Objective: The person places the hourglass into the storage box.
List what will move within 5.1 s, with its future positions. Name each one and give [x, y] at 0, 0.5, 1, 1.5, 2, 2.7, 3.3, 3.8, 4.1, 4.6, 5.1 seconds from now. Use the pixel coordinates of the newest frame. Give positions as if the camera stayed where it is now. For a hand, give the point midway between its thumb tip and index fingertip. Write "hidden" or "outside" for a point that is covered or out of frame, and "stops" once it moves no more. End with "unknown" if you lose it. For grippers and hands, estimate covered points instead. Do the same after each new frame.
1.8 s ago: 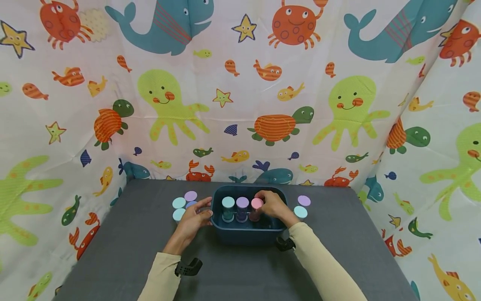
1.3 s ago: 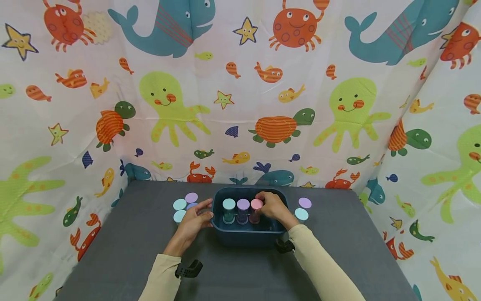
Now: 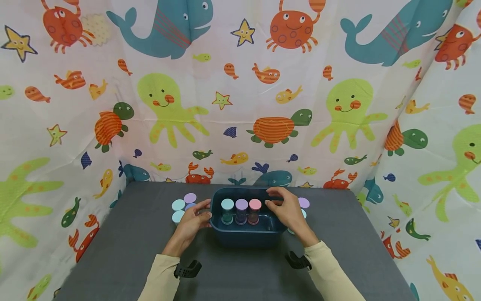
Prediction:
right hand: [268, 195] [278, 196] [297, 201] [306, 206] [305, 211] [301, 213] [299, 213] [299, 213] [300, 213] [299, 209] [302, 201]

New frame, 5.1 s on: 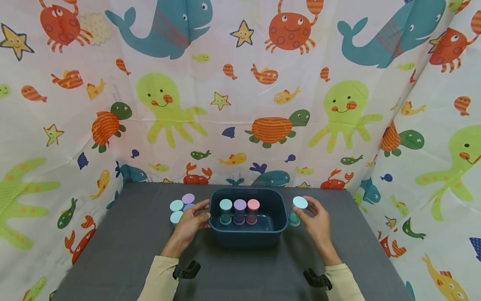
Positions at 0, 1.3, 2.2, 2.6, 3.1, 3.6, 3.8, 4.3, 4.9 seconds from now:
teal hourglass: [297, 212] [294, 199] [276, 202] [264, 206] [251, 207] [240, 209] [236, 211] [229, 214] [226, 217]
right hand: [300, 202] [297, 188] [279, 192] [266, 196] [253, 198] [243, 201] [239, 203] [231, 208] [228, 211]

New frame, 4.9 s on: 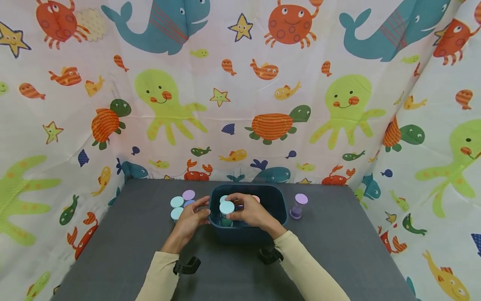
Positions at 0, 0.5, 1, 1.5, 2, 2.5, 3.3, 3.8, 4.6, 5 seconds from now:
right hand: [228, 208] [227, 211] [227, 216] [227, 218] [227, 219] [227, 218] [239, 204] [251, 201] [281, 192] [291, 194]

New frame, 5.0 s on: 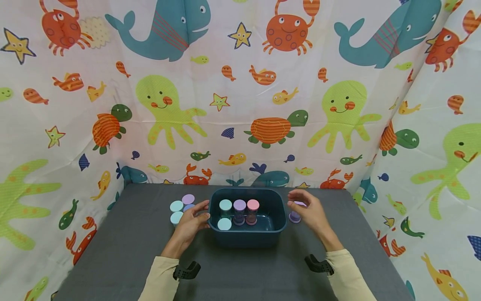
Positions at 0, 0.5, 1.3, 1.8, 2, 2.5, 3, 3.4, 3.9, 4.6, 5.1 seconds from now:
purple hourglass: [297, 212] [297, 212] [297, 212] [297, 210] [297, 210] [296, 210] [297, 209] [299, 204] [299, 198] [292, 197] [279, 202]
right hand: [289, 196] [302, 195] [304, 197] [301, 199] [301, 200] [300, 202] [301, 200] [302, 194] [301, 188] [295, 185] [281, 192]

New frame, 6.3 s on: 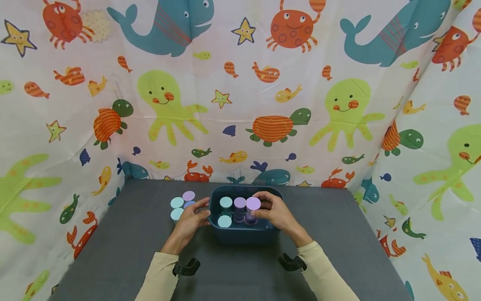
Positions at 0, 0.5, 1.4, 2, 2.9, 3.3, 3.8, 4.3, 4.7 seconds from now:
purple hourglass: [252, 211] [247, 213] [242, 219] [242, 221] stops
right hand: [254, 205] [248, 208] [245, 216] [244, 219] [243, 221] [243, 222] [241, 218] [249, 203] [264, 197]

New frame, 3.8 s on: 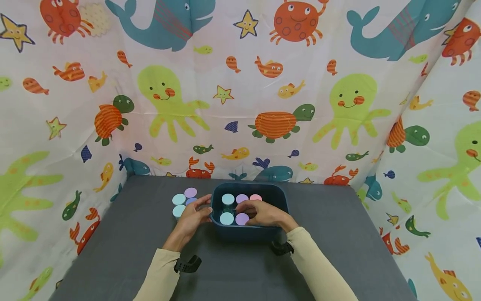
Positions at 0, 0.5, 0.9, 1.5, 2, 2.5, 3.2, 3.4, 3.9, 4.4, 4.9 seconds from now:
left hand: [214, 200] [215, 201] [215, 200] [214, 201] [215, 201] [215, 201] [215, 202] [215, 202] [207, 200] [183, 205] [180, 208]
right hand: [243, 216] [252, 201] [267, 195] [287, 192] [292, 197] [289, 201] stops

